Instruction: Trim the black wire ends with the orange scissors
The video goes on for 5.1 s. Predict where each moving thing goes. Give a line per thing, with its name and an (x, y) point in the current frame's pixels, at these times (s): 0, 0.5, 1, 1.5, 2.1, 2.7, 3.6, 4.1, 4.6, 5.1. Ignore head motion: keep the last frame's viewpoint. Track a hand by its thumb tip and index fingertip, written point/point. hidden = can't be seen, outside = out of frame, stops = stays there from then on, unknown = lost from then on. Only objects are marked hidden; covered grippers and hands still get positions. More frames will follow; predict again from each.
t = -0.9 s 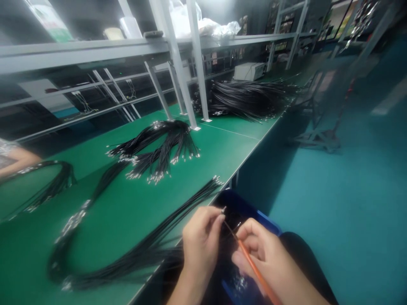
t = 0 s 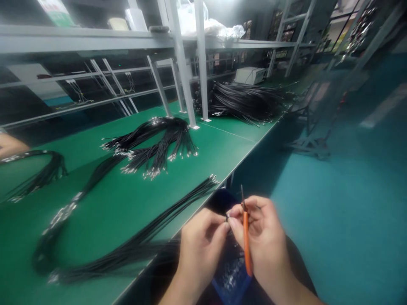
orange-handled scissors: (246, 232) (256, 247) (253, 241) (251, 239) (234, 229) (256, 220) (250, 221) (241, 224) (239, 222) (237, 221)
black wire with stripped end: (226, 219) (217, 216) (219, 220) (218, 218) hidden hidden hidden hidden hidden hidden
black wire with stripped end: hidden hidden hidden hidden (196, 198) (235, 210) (230, 216) (223, 217) (218, 217) (213, 212)
left hand: (227, 223)/(228, 231) (218, 220)/(219, 225) (218, 223)/(219, 230) (216, 221)/(217, 228) (195, 205)/(198, 205) (230, 211)/(234, 214) (228, 218)/(230, 227) (219, 211)/(220, 220) (211, 212)/(215, 215) (208, 218)/(216, 212)
right hand: (231, 216)/(243, 206) (228, 243)/(238, 229) (239, 255)/(235, 237) (233, 249)/(234, 237) (224, 222)/(229, 212) (239, 209)/(250, 200) (236, 211)/(240, 205) (225, 216)/(231, 208) (226, 213)/(232, 205) (224, 210)/(228, 206)

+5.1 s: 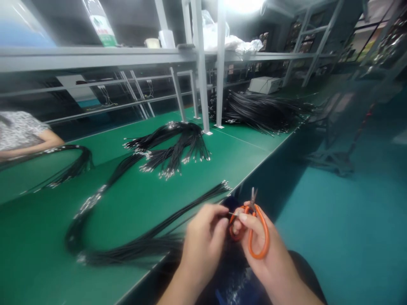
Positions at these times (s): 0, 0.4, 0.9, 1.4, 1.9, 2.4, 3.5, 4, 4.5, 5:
orange-handled scissors: (254, 225) (260, 223) (257, 230) (246, 231) (250, 251) (255, 251) (258, 259) (259, 252) (262, 231) (268, 242)
black wire with stripped end: (229, 213) (232, 213) (231, 212) (227, 211) (226, 213) (230, 214) (232, 214) (235, 214) (240, 219) (232, 218)
left hand: (224, 219)/(232, 214) (230, 219)/(230, 222) (231, 218)/(230, 223) (228, 216)/(229, 220) (227, 218)/(228, 219) (230, 219)/(231, 220) (230, 217)/(233, 217) (232, 217)/(235, 220) (237, 225)/(238, 229) (233, 222)/(230, 227)
right hand: (241, 213)/(245, 210) (245, 207)/(251, 203) (240, 213)/(253, 204) (237, 223)/(245, 211) (227, 234)/(233, 237) (236, 231)/(240, 239) (235, 242)/(241, 246) (241, 234)/(246, 244) (243, 216)/(255, 207) (243, 231)/(249, 220)

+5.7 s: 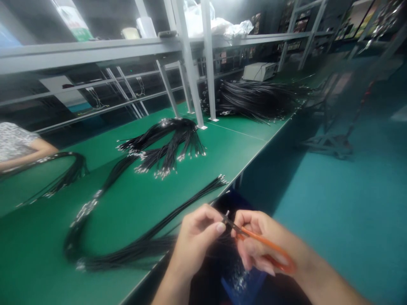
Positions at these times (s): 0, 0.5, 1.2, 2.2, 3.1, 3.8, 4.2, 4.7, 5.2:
orange-handled scissors: (258, 241) (280, 226) (253, 222) (245, 223) (234, 228) (237, 228) (236, 227) stops
black wire with stripped end: hidden hidden (232, 217) (227, 222) (218, 221) (216, 224) (214, 219) stops
left hand: (224, 225)/(221, 230) (220, 210)/(224, 212) (230, 220)/(227, 224) (228, 225)/(226, 233) (219, 219)/(216, 225) (215, 218)/(216, 226) (207, 218)/(213, 208) (211, 224)/(215, 229) (212, 223)/(213, 229)
right hand: (244, 251)/(236, 236) (255, 218)/(258, 210) (235, 214)/(246, 201) (230, 216)/(235, 206) (220, 221)/(226, 210) (222, 222)/(227, 212) (221, 218)/(226, 210) (219, 212)/(224, 205) (217, 212)/(228, 202)

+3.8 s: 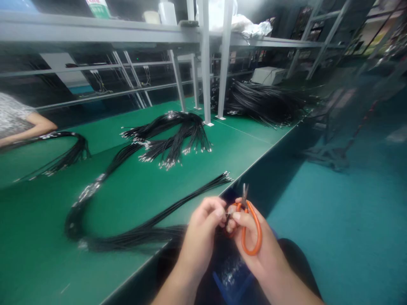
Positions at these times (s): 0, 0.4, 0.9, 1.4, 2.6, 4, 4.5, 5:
orange-handled scissors: (247, 220) (247, 219) (246, 214) (246, 216) (233, 224) (247, 245) stops
black wire with stripped end: (228, 214) (225, 209) (224, 209) (223, 209) (218, 211) (221, 205) stops
left hand: (228, 209)/(228, 216) (219, 208)/(225, 199) (222, 214)/(226, 219) (222, 214)/(223, 219) (220, 216)/(219, 222) (221, 211)/(221, 214) stops
right hand: (233, 213)/(238, 205) (232, 209)/(237, 202) (232, 204)/(237, 197) (230, 203)/(241, 195) (224, 214)/(229, 203) (223, 225)/(228, 229) (222, 234)/(230, 232) (224, 234)/(230, 237)

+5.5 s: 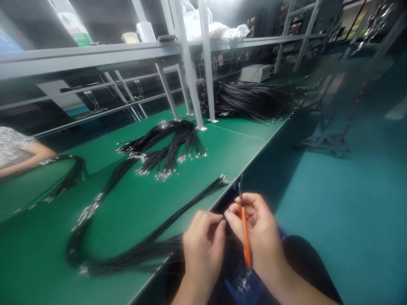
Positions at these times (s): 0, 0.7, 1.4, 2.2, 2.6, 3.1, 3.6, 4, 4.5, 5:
orange-handled scissors: (245, 227) (259, 247) (250, 239) (235, 234) (257, 216) (262, 216) (256, 215) (246, 221) (245, 221) (241, 220)
black wire with stripped end: (224, 217) (216, 213) (218, 217) hidden hidden hidden hidden hidden hidden hidden
black wire with stripped end: hidden hidden hidden (193, 203) (215, 197) (240, 212) (238, 216) (229, 214) (226, 217) (224, 214)
left hand: (222, 223)/(225, 225) (214, 218)/(215, 221) (215, 221)/(216, 225) (189, 204)/(192, 205) (212, 202)/(212, 197) (236, 215)/(237, 222) (235, 220)/(239, 225) (233, 216)/(229, 212) (222, 209)/(226, 213) (222, 208)/(223, 208)
right hand: (226, 209)/(237, 201) (237, 260)/(235, 239) (227, 246)/(227, 233) (232, 230)/(226, 227) (240, 204)/(250, 195) (246, 206)/(256, 196) (241, 205)/(250, 197) (230, 212)/(239, 202) (230, 213)/(236, 203) (229, 211)/(234, 203)

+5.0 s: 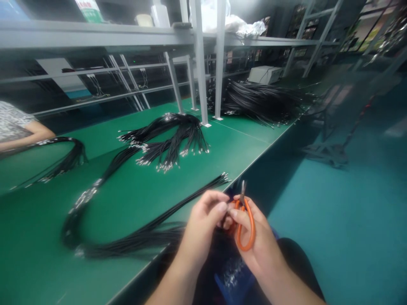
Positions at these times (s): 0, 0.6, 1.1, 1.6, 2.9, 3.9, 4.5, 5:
orange-handled scissors: (244, 217) (245, 215) (245, 213) (243, 215) (247, 247) (250, 252) (249, 251) (274, 231)
black wire with stripped end: (228, 209) (225, 208) (224, 207) (222, 209) (220, 207) (224, 208) (226, 209) (236, 209)
left hand: (227, 203)/(226, 203) (219, 208)/(229, 199) (223, 213)/(226, 217) (221, 212)/(218, 221) (221, 211)/(219, 212) (224, 213)/(223, 215) (224, 213)/(225, 217) (230, 213)/(237, 215)
right hand: (232, 207)/(238, 199) (233, 204)/(238, 197) (233, 201)/(239, 197) (227, 203)/(239, 195) (222, 235)/(227, 232) (225, 243)/(232, 240) (225, 235)/(232, 238) (251, 217)/(260, 207)

